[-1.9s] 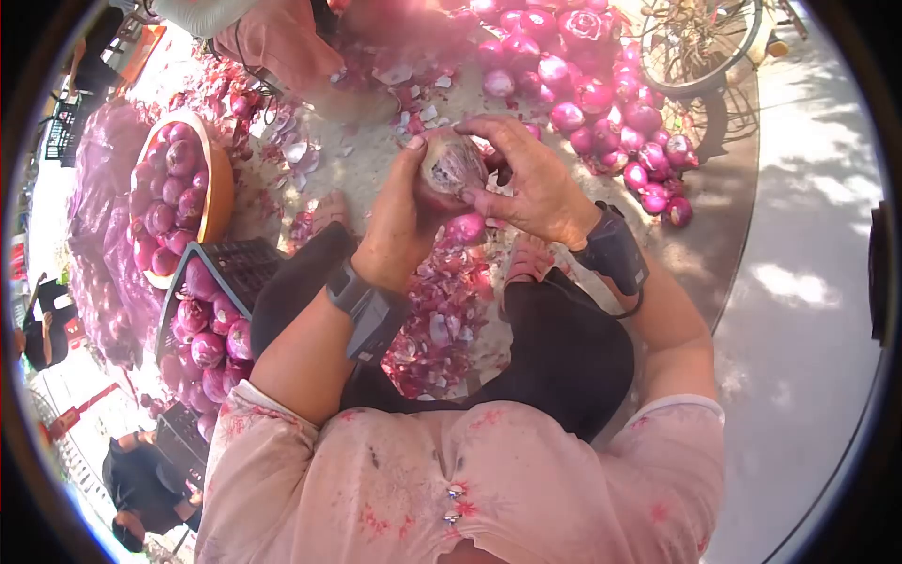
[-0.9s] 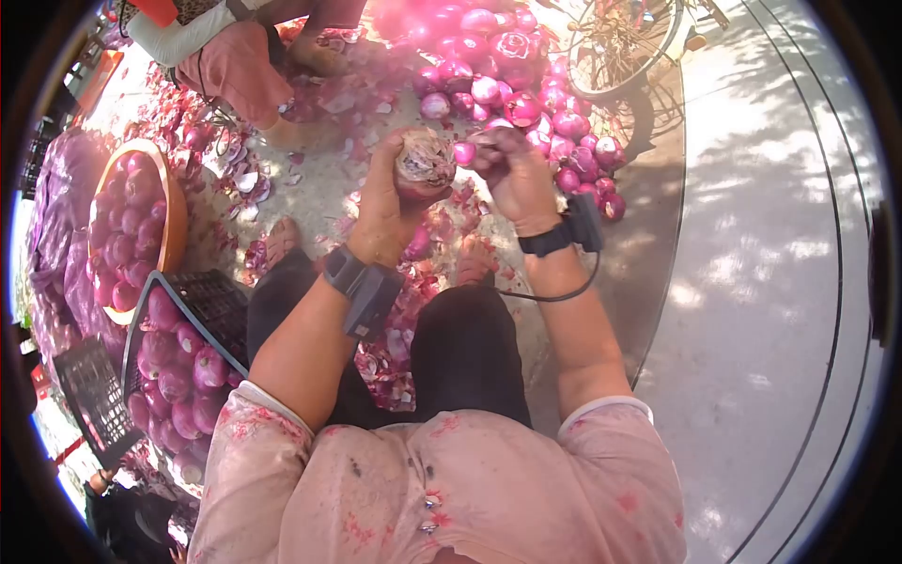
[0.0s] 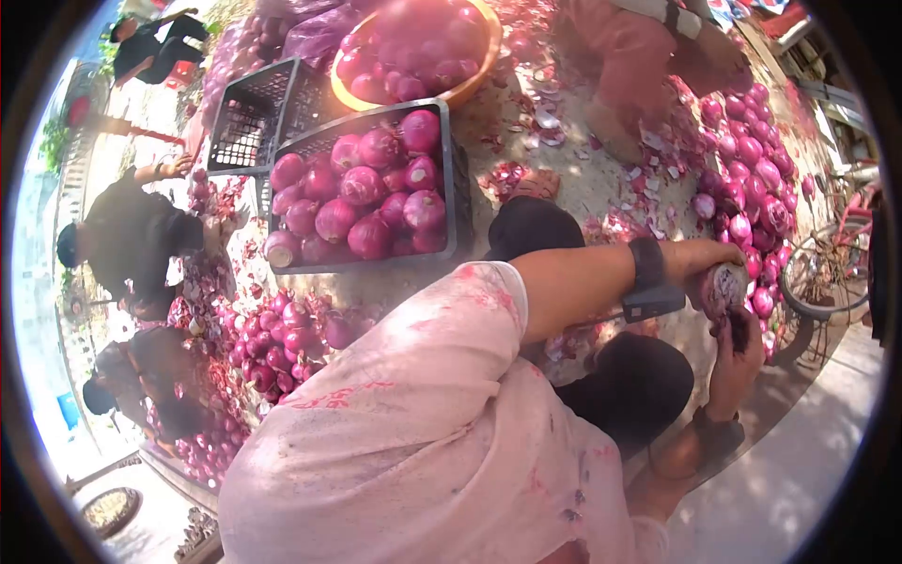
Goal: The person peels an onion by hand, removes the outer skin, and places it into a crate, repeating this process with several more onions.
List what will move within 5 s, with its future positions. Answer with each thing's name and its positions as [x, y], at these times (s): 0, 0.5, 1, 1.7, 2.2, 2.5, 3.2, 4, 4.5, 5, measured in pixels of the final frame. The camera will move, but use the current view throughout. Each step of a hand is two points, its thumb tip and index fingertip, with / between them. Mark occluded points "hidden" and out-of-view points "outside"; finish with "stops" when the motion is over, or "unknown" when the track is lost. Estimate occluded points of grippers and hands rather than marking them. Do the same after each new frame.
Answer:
large red onion: [723, 289] [714, 248] [726, 273] [723, 276] [727, 283] [728, 292] [736, 284] [720, 308] [729, 306] [735, 309]
left hand: [743, 255]/[742, 280] [721, 211]/[734, 239] [734, 245]/[742, 247] [735, 276]/[737, 254] [735, 258]/[741, 260] [739, 268]/[744, 271] [743, 283]/[747, 246] [722, 321]/[732, 279] [731, 324]/[740, 273] [739, 322]/[748, 280]
right hand: [724, 321]/[731, 305] [684, 321]/[694, 311] [716, 312]/[728, 308] [704, 315]/[714, 314] [717, 317]/[733, 310] [711, 315]/[724, 310] [721, 315]/[732, 313] [710, 327]/[719, 324] [722, 328]/[730, 327] [725, 334]/[741, 329]

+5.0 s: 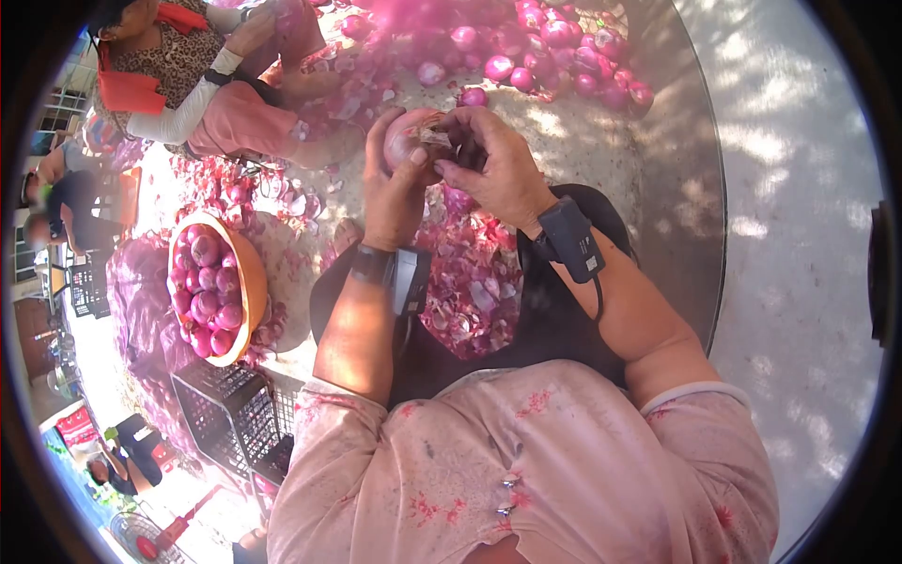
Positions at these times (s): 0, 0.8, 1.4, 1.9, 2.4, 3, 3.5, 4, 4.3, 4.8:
large red onion: [417, 144] [429, 151] [389, 146] [401, 144] [416, 149] [398, 157] [419, 154] [410, 142] [403, 166] [389, 160]
left hand: [422, 150]/[401, 109] [389, 136]/[428, 116] [342, 140]/[391, 119] [372, 149]/[401, 113] [378, 141]/[409, 116] [350, 145]/[397, 123] [375, 143]/[420, 123] [278, 232]/[269, 206] [226, 405]/[226, 406] [229, 401]/[217, 412]
right hand: [448, 163]/[450, 137] [449, 200]/[442, 183] [457, 225]/[448, 212] [432, 163]/[444, 137] [455, 156]/[457, 134] [458, 153]/[459, 133] [444, 160]/[444, 131] [427, 154]/[416, 139] [412, 151]/[395, 152] [387, 149]/[385, 145]

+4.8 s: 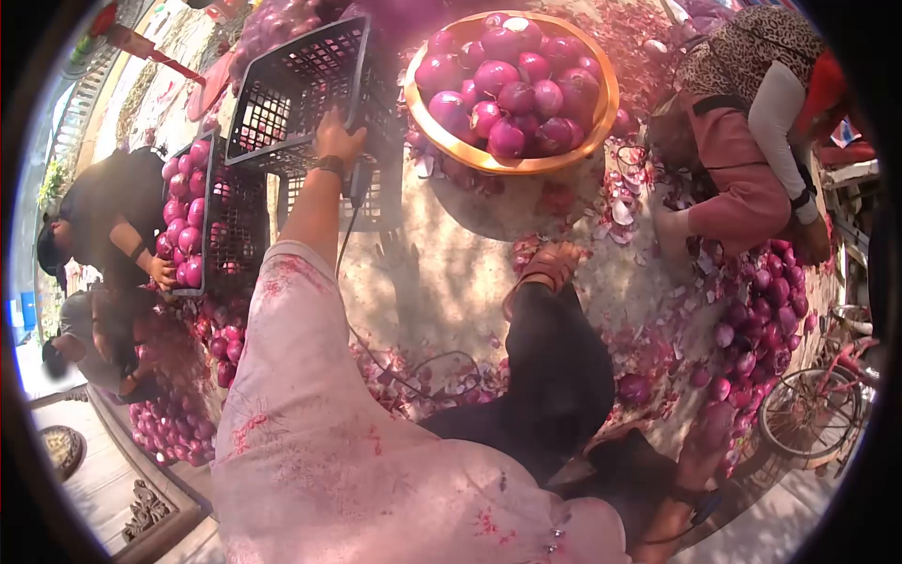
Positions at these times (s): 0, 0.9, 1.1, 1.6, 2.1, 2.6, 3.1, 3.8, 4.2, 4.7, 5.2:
large red onion: [715, 420] [695, 437] [696, 446] [693, 468] [688, 492] [690, 505] [686, 502] [700, 517] [680, 521] [682, 504] [681, 505]
black plastic crate: [310, 102] [308, 161] [311, 170] [330, 274] [366, 289] [458, 294] [515, 285] [554, 292] stops
left hand: [363, 131]/[335, 107] [300, 221]/[290, 209] [270, 230]/[263, 226] [347, 383]/[343, 368] [402, 357]/[394, 347] [546, 329]/[533, 316] [618, 319]/[606, 296] [729, 512]/[734, 492] [701, 505]/[695, 508] [707, 492]/[698, 497] [707, 494]/[699, 498]
right hand: [725, 429]/[723, 412] [709, 445]/[707, 427] [708, 455]/[708, 437] [697, 477]/[707, 456] [689, 503]/[708, 478] [694, 517]/[709, 491] [688, 509]/[705, 487] [698, 529]/[718, 504] [690, 533]/[703, 516] [687, 522]/[701, 517] [688, 516]/[695, 514]

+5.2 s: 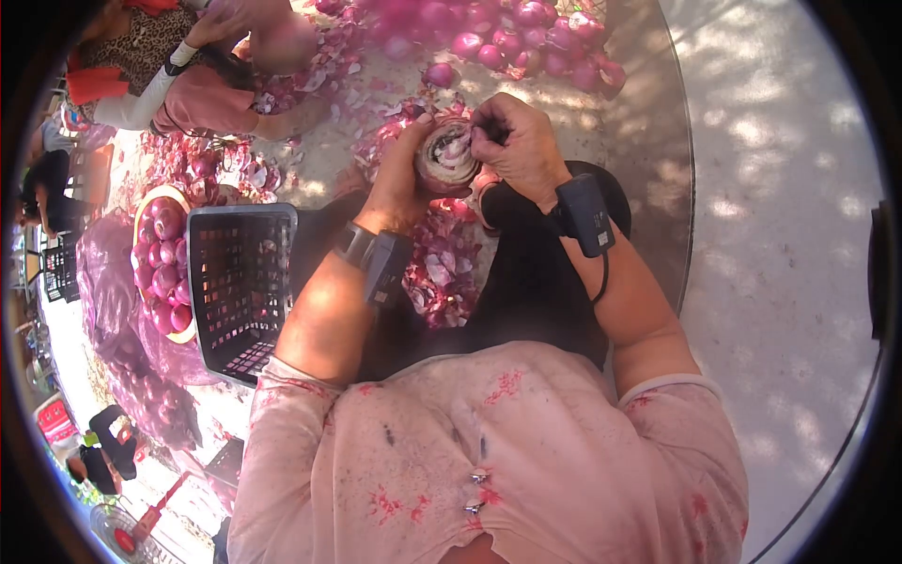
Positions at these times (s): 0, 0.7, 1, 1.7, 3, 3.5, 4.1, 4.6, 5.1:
large red onion: [448, 157] [441, 161] [433, 155] [434, 166] [420, 147] [426, 160] [428, 153] stops
left hand: [422, 117]/[454, 119] [416, 125]/[453, 129] [407, 116]/[440, 118] [409, 129]/[436, 130] [415, 121]/[421, 104] [418, 127]/[428, 124] [416, 120]/[428, 117] stops
right hand: [473, 139]/[474, 125] [467, 142]/[466, 126] [460, 149]/[462, 129] [443, 146]/[448, 132] [451, 135]/[454, 115] [447, 147]/[450, 127] [450, 121]/[446, 118] [453, 122]/[451, 112] [460, 118]/[458, 110]

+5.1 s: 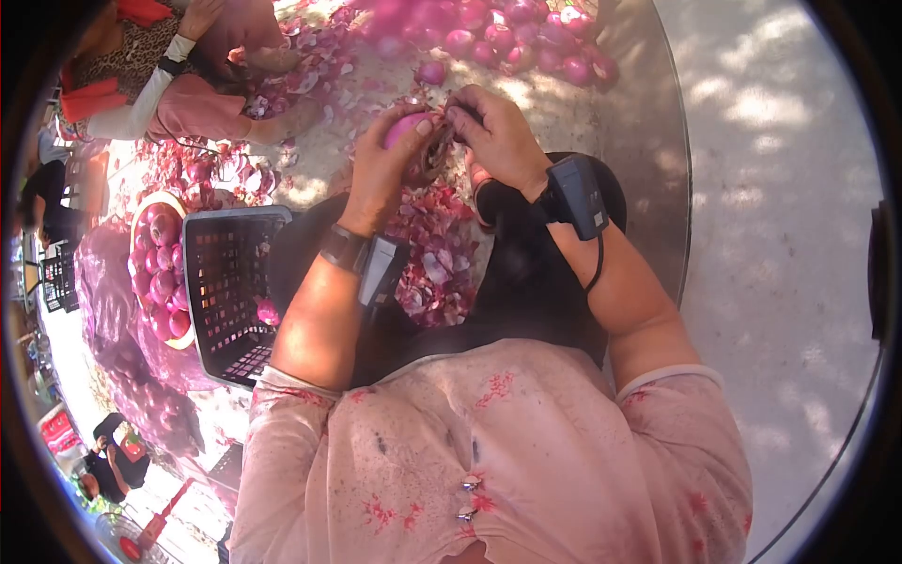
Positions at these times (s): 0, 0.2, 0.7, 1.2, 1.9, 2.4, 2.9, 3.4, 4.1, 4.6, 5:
large red onion: [417, 145] [410, 139] [401, 137] [400, 131] [400, 107] [409, 124] [402, 129] [400, 131] [404, 134] [412, 143] [397, 140]
left hand: [419, 123]/[421, 110] [377, 111]/[412, 104] [360, 111]/[407, 101] [365, 107]/[401, 96] [360, 100]/[394, 82] [400, 113]/[406, 95] [389, 114]/[398, 96] [383, 111]/[403, 99] [397, 118]/[394, 97] [393, 123]/[395, 101] [379, 118]/[397, 102]
right hand: [452, 113]/[450, 105] [462, 105]/[459, 94] [431, 161]/[429, 141] [420, 168]/[418, 128] [428, 114]/[422, 105] [439, 137]/[441, 102] [440, 138]/[432, 100] [442, 134]/[430, 104] [435, 140]/[439, 109] [456, 120]/[460, 109] [440, 130]/[434, 103]

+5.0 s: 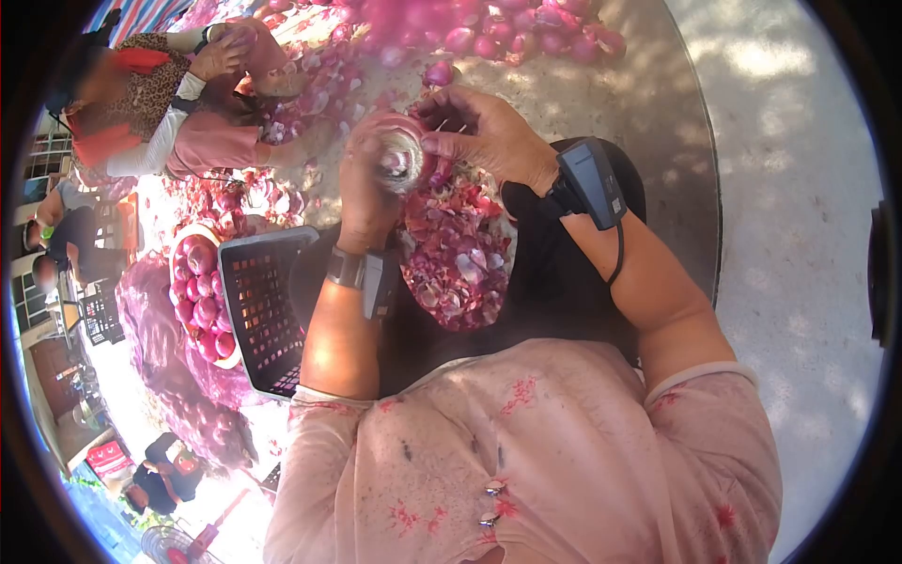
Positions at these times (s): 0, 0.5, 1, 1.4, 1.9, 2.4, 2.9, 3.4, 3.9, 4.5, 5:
large red onion: [393, 154] [398, 164] [407, 164] [384, 154] [387, 160] [392, 159] [391, 162] [398, 162] [405, 164] [415, 179] [411, 149]
left hand: [370, 137]/[389, 116] [374, 144]/[394, 120] [407, 155]/[402, 125] [348, 141]/[373, 108] [368, 145]/[384, 117] [376, 142]/[384, 123] [355, 138]/[385, 116] [375, 134]/[397, 123] [390, 140]/[404, 128] [405, 149]/[419, 139] [401, 151]/[391, 122]
right hand: [431, 138]/[423, 112] [433, 155]/[422, 126] [442, 148]/[434, 129] [443, 131]/[429, 119] [421, 167]/[415, 138] [422, 167]/[428, 144] [443, 131]/[422, 112] [428, 163]/[421, 120] [436, 161]/[421, 129] [443, 165]/[435, 140] [447, 126]/[453, 121]

